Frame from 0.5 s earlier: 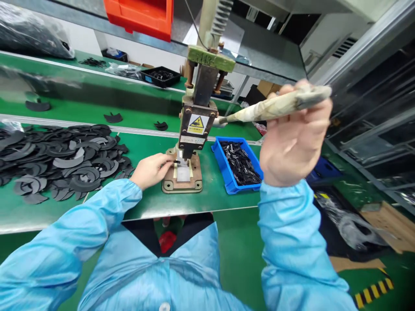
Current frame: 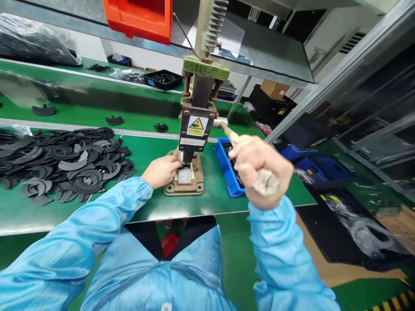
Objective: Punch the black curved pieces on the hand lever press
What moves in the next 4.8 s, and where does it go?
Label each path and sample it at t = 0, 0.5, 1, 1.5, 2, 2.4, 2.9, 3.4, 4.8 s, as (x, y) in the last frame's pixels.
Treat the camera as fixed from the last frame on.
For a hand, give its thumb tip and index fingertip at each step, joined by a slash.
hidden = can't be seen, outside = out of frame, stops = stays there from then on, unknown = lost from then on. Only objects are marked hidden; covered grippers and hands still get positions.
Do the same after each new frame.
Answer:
tape-wrapped press lever: (241, 147) (225, 153) (225, 153) (225, 153) (227, 154) (228, 154) (229, 153) hidden (225, 151)
black curved piece: hidden hidden (124, 184) (145, 174) (167, 164) (177, 169) (180, 169) stops
left hand: (176, 168)/(183, 167) (126, 166)/(130, 161) (117, 187)/(132, 182) (136, 184)/(135, 183) (169, 169)/(161, 169) (184, 163)/(175, 162) (187, 165)/(178, 161) (173, 182)/(174, 178) (158, 176)/(157, 176)
right hand: (239, 164)/(243, 177) (222, 187)/(226, 194) (219, 185)/(225, 192) (221, 185)/(225, 193) (222, 187)/(225, 194) stops

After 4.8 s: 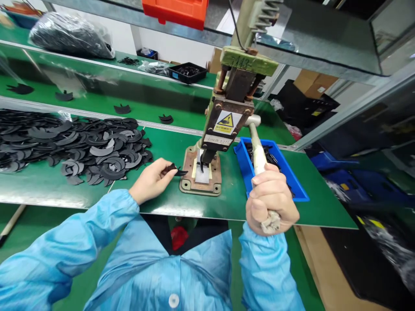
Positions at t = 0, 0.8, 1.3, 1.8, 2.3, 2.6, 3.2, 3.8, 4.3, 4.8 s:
tape-wrapped press lever: (259, 156) (257, 156) (257, 156) (257, 157) (257, 156) (257, 155) (334, 108) stops
small black plastic clip: (204, 164) (204, 164) (204, 164) (204, 164) (204, 164) (204, 164) (198, 164) (200, 195) (197, 194) (176, 167)
black curved piece: (202, 166) (202, 166) (202, 166) (202, 166) (202, 166) (202, 166) (198, 169) (202, 201) (196, 189) (172, 170)
black curved piece: (175, 170) (191, 156) (195, 157) (194, 160) (193, 164) (194, 163) (190, 168) (190, 195) (193, 197) (173, 172)
left hand: (177, 173)/(175, 173) (197, 160)/(190, 161) (199, 161)/(191, 163) (199, 161)/(191, 163) (200, 163)/(191, 163) (201, 163)/(196, 165) (199, 165)/(190, 169) (199, 194)/(190, 198) (193, 195)/(184, 192) (176, 169)/(170, 175)
right hand: (254, 198)/(255, 207) (254, 196)/(256, 207) (254, 196)/(256, 206) (253, 196)/(254, 206) (256, 194)/(255, 206) (255, 196)/(255, 206) (261, 159)/(282, 139) (197, 196)/(197, 195) (199, 201)/(197, 196) (204, 204)/(204, 192)

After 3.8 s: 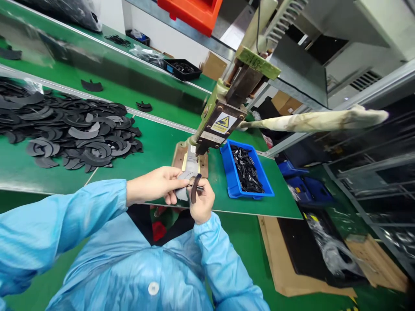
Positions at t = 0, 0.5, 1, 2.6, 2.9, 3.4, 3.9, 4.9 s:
tape-wrapped press lever: (305, 122) (305, 122) (305, 122) (305, 122) (305, 122) (305, 122) (305, 122) (297, 133)
small black plastic clip: (195, 183) (194, 181) (174, 157) (177, 114) stops
black curved piece: (195, 189) (190, 179) (167, 160) hidden hidden hidden hidden hidden
black curved piece: (184, 184) (186, 186) (166, 162) hidden hidden hidden hidden hidden
small black plastic clip: hidden hidden hidden hidden (245, 174) (218, 186) (185, 205) (192, 158)
left hand: (195, 182)/(184, 187) (188, 184)/(178, 181) (171, 160)/(163, 165) (179, 151)/(174, 152) (178, 151)/(173, 152) (183, 172)/(185, 164) (185, 208)/(192, 203) (192, 159)/(192, 160)
right hand: (189, 185)/(189, 185) (191, 189)/(190, 186) (195, 193)/(196, 183) (238, 173)/(241, 174) (244, 174)/(247, 175) (224, 189)/(220, 198) (195, 206)/(194, 217) (320, 123)/(307, 126)

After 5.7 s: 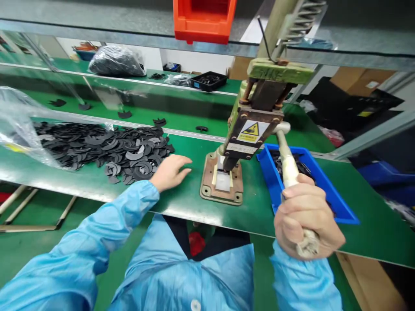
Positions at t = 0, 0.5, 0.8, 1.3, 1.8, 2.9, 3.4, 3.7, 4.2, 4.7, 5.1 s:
black curved piece: hidden (147, 143) (151, 141) (212, 165) (219, 175) (223, 174) stops
black curved piece: hidden hidden hidden (184, 143) (184, 143) (184, 139) (198, 149) (217, 169) (209, 163) (216, 171) (216, 166)
left hand: (190, 170)/(193, 164) (150, 148)/(150, 141) (156, 144)/(154, 143) (214, 165)/(205, 161) (226, 170)/(214, 168) (187, 142)/(179, 140) (198, 155)/(195, 153) (223, 170)/(211, 166) (213, 165)/(203, 163) (221, 170)/(214, 168) (221, 171)/(214, 169)

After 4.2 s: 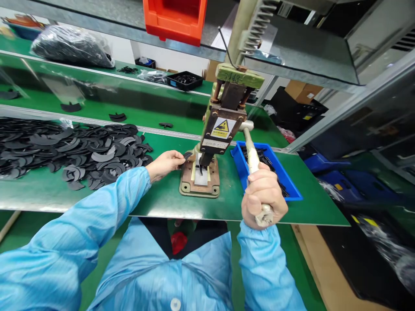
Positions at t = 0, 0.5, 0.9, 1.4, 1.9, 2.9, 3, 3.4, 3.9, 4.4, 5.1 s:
tape-wrapped press lever: (253, 160) (253, 160) (252, 159) (278, 147) (317, 114) stops
small black plastic clip: (202, 167) (202, 167) (202, 167) (200, 166) (192, 185) (190, 191) (188, 195) (171, 155) (189, 122) stops
black curved piece: (200, 168) (200, 168) (200, 168) (199, 167) (187, 189) (184, 193) (182, 203) (166, 156) (189, 124) stops
black curved piece: (186, 158) (194, 165) (194, 161) (192, 169) (176, 186) (183, 201) (183, 205) (165, 158) hidden hidden hidden
left hand: (191, 160)/(181, 159) (199, 164)/(192, 164) (199, 166)/(192, 164) (199, 165)/(190, 165) (191, 184)/(179, 184) (192, 192)/(183, 189) (192, 190)/(184, 186) (171, 155)/(164, 159) (191, 141)/(187, 142) (186, 153)/(183, 152) (178, 152)/(175, 151)
right hand: (250, 193)/(250, 202) (251, 194)/(250, 201) (251, 194)/(251, 202) (289, 166)/(295, 152) (189, 194)/(195, 185) (192, 201)/(191, 199) (192, 203)/(190, 200) (207, 207)/(205, 197) (245, 211)/(241, 206) (254, 183)/(258, 180) (272, 181)/(270, 179)

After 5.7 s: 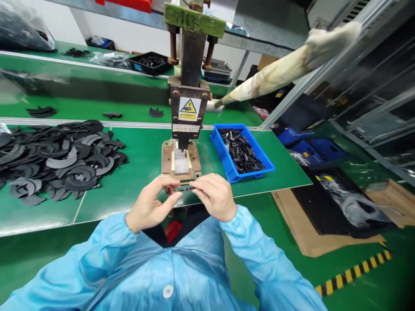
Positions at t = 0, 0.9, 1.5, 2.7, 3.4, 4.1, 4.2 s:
tape-wrapped press lever: (272, 78) (267, 79) (235, 131) (228, 136) stops
small black plastic clip: (184, 187) (173, 154) (181, 155) stops
left hand: (178, 194)/(179, 185) (168, 158)/(171, 156) (173, 157)/(180, 156) (110, 124)/(103, 121) (149, 151)/(153, 143) (139, 146)/(144, 142) (131, 134)/(131, 129)
right hand: (195, 191)/(190, 184) (250, 131)/(277, 73) (231, 154)/(241, 169) (224, 177)/(226, 180) unknown

